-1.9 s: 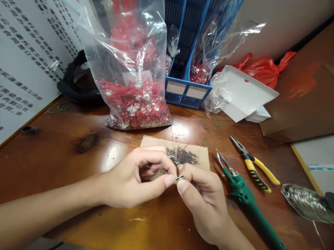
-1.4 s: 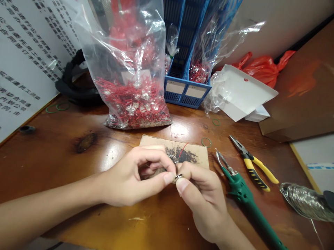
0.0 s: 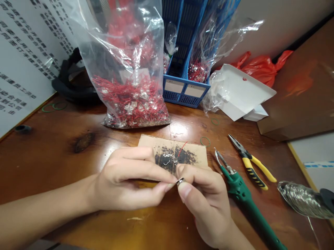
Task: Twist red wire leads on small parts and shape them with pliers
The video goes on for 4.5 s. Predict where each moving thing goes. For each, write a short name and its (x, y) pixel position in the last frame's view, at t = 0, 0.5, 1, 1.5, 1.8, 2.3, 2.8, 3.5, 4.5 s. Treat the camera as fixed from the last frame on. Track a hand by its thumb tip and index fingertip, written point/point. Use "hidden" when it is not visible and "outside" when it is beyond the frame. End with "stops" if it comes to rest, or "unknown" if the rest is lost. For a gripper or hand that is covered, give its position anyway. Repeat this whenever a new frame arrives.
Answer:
left hand: (168, 177)/(175, 180) (166, 177)/(175, 182) (166, 178)/(175, 181) (166, 178)/(175, 181) (167, 179)/(174, 182) (166, 178)/(174, 181) (166, 177)/(173, 180) (165, 184)/(174, 185) (168, 184)/(172, 186)
right hand: (176, 183)/(190, 204) (177, 183)/(190, 205) (176, 182)/(189, 204) (175, 184)/(189, 206) (176, 182)/(191, 205) (176, 181)/(191, 204) (175, 182)/(189, 204) (179, 183)/(193, 205) (174, 194)/(192, 208)

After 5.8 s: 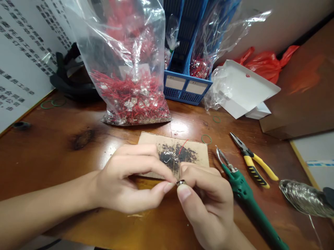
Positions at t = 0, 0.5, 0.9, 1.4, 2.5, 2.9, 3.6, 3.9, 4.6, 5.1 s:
small metal part with red wire lead: (181, 183) (182, 182) (181, 182) (183, 180) (186, 168) (186, 165) (186, 164) (186, 167) (184, 167) (184, 163)
left hand: (167, 180)/(175, 184) (168, 179)/(175, 182) (168, 179)/(174, 181) (169, 179)/(177, 181) (166, 171)/(184, 169) (166, 171)/(182, 169) (166, 172)/(186, 167) (165, 168)/(183, 165) (163, 168)/(179, 167) (167, 168)/(181, 165)
right hand: (179, 185)/(192, 209) (179, 186)/(192, 207) (180, 186)/(191, 208) (183, 183)/(188, 203) (185, 171)/(182, 192) (185, 170)/(180, 187) (184, 172)/(182, 189) (185, 173)/(179, 190) (185, 173)/(184, 196) (185, 168)/(180, 190)

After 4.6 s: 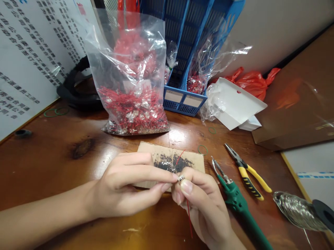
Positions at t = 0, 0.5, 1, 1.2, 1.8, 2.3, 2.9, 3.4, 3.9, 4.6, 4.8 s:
small metal part with red wire lead: (181, 178) (181, 175) (198, 160) (199, 159) hidden hidden hidden hidden hidden hidden hidden
left hand: (161, 179)/(176, 179) (165, 179)/(178, 177) (163, 170)/(156, 172) (158, 173)/(155, 174) (159, 163)/(162, 168) (157, 166)/(161, 166) (173, 165)/(174, 163) (167, 156)/(166, 157) (164, 157)/(162, 159) (165, 164)/(170, 159) (164, 164)/(169, 160)
right hand: (182, 184)/(181, 207) (182, 179)/(178, 201) (200, 161)/(194, 177) (202, 162)/(199, 177) (194, 164)/(185, 158) (196, 163)/(184, 158) (203, 174)/(192, 170) (192, 164)/(185, 167) (182, 171)/(177, 171) (180, 173)/(179, 174) (181, 173)/(179, 173)

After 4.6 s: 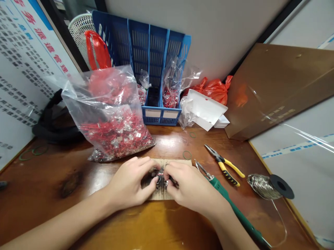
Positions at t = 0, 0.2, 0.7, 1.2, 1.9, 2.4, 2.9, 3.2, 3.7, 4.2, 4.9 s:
left hand: (155, 178)/(160, 172) (155, 179)/(158, 174) (154, 180)/(159, 174) (153, 178)/(159, 170) (157, 176)/(166, 170) (157, 173)/(162, 174) (157, 174)/(162, 171) (155, 172)/(159, 173) (155, 171)/(155, 174) (155, 170)/(157, 173) (154, 174)/(151, 179)
right hand: (170, 182)/(169, 184) (171, 183)/(169, 183) (172, 186)/(169, 187) (170, 180)/(170, 184) (164, 174)/(163, 174) (169, 163)/(167, 165) (165, 163)/(168, 170) (162, 166)/(166, 173) (162, 166)/(164, 174) (163, 167)/(164, 175) (163, 172)/(163, 180)

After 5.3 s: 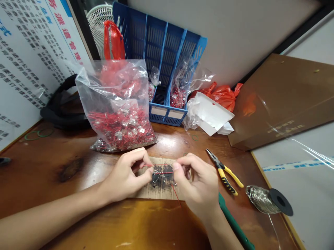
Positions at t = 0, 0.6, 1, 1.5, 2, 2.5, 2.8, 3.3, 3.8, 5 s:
small metal part with red wire lead: (161, 165) (158, 165) (158, 166) (157, 167) (156, 170) (156, 172) (163, 169) (162, 176) (161, 177) (160, 166)
left hand: (152, 168)/(147, 172) (155, 167)/(158, 169) (155, 168)/(156, 171) (154, 167)/(156, 171) (153, 171)/(151, 177) (152, 171)/(149, 175) (154, 169)/(159, 162) (156, 178)/(158, 178) (155, 177)/(159, 177) (153, 167)/(160, 166)
right hand: (174, 164)/(172, 172) (162, 165)/(164, 172) (161, 165)/(161, 175) (160, 167)/(161, 178) (161, 171)/(165, 183) (165, 174)/(171, 187) (173, 168)/(178, 179) (166, 175)/(167, 184) (166, 176)/(166, 182) (166, 162)/(165, 174)

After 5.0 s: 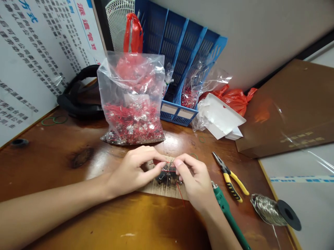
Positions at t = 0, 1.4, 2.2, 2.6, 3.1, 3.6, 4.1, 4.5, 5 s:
small metal part with red wire lead: (170, 163) (167, 159) (167, 160) (166, 166) (164, 167) (166, 167) (168, 171) (166, 159) (167, 161)
yellow-handled needle-nose pliers: (226, 171) (226, 171) (226, 171) (226, 171) (226, 171) (227, 172) (228, 168) (216, 140) (185, 154)
left hand: (163, 164)/(169, 163) (164, 159)/(162, 165) (164, 160)/(163, 166) (166, 166)/(162, 170) (165, 167)/(159, 171) (166, 167)/(160, 172) (165, 168)/(160, 174) (164, 158)/(161, 164) (163, 159)/(161, 166)
right hand: (175, 160)/(174, 172) (176, 162)/(170, 163) (174, 161)/(171, 161) (220, 164)/(217, 159) (231, 180)/(234, 182) (235, 183)/(229, 182) (228, 171)/(227, 174) (214, 146)/(201, 151) (176, 160)/(171, 161)

